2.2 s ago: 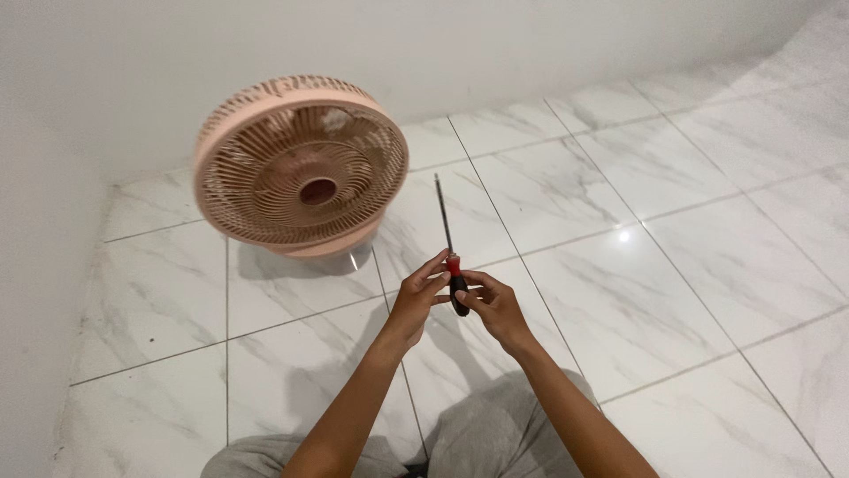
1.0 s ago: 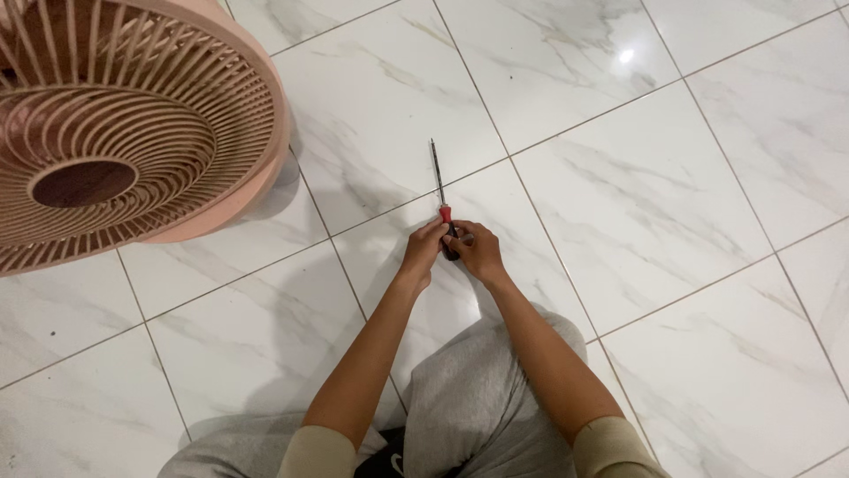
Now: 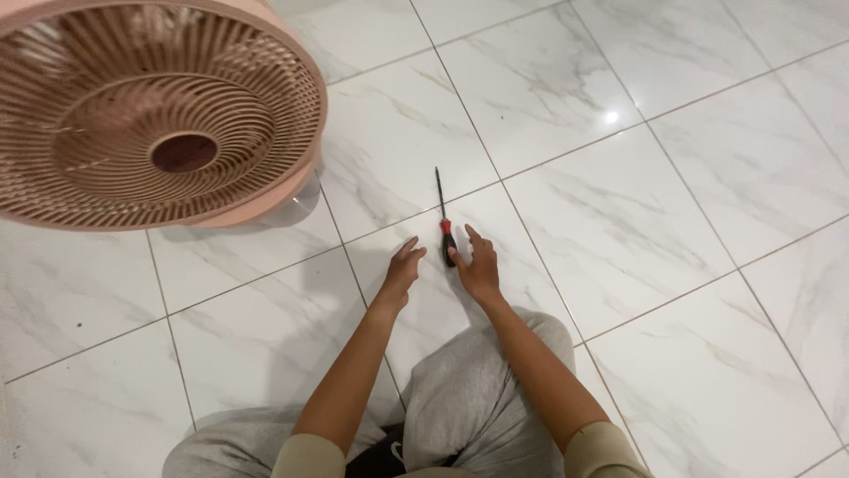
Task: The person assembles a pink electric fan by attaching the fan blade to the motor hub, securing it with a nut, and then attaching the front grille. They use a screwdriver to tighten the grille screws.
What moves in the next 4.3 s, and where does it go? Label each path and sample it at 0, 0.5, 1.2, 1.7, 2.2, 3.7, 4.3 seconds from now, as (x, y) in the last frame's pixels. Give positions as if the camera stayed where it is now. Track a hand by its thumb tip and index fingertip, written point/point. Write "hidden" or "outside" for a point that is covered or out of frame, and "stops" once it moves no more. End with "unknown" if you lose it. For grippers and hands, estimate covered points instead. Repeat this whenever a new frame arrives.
pink front fan grille: (166, 133) (166, 133) (166, 133) (158, 92) (177, 79) stops
left hand: (423, 250)/(418, 238) (366, 242)/(361, 221) (124, 224)/(98, 182) (32, 87)/outside (62, 19)/outside (78, 2)/outside outside
right hand: (451, 251)/(467, 227) (425, 258)/(440, 225) (334, 205)/(346, 148) (190, 57)/outside outside outside outside

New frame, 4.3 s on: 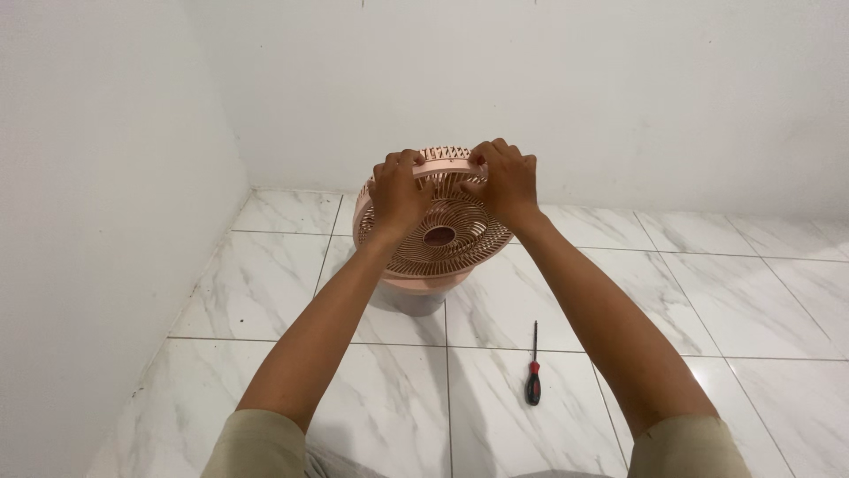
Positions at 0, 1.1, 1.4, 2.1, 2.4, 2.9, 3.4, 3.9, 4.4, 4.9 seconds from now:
left hand: (433, 183)/(420, 163) (428, 182)/(421, 168) (430, 179)/(422, 166) (428, 181)/(420, 166) (420, 184)/(412, 167) (416, 185)/(402, 175) (414, 184)/(401, 173) (412, 186)/(403, 173) (410, 188)/(399, 175) (409, 197)/(397, 177)
right hand: (461, 188)/(475, 165) (463, 188)/(476, 162) (463, 187)/(477, 160) (464, 184)/(477, 164) (464, 185)/(479, 165) (461, 188)/(479, 166) (467, 187)/(484, 165) (473, 190)/(495, 171) (470, 195)/(494, 172) (473, 189)/(488, 177)

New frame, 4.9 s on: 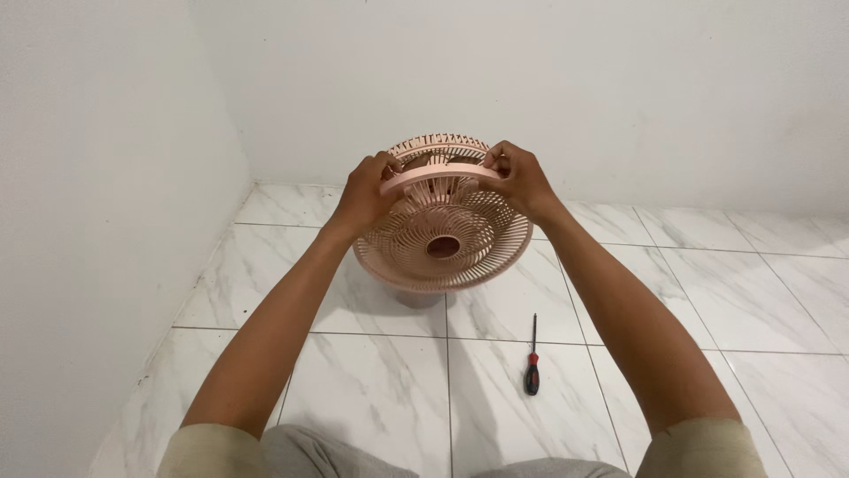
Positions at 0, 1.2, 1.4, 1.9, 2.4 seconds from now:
pink front fan grille: (442, 234) (447, 246) (450, 248) (460, 285) (458, 295)
left hand: (409, 190)/(397, 169) (342, 235)/(367, 243) (329, 240)/(368, 246) (349, 259)/(372, 247) (361, 265)/(363, 234)
right hand: (472, 181)/(488, 169) (549, 222)/(533, 237) (564, 222)/(539, 243) (608, 227)/(566, 223) (546, 263)/(538, 255)

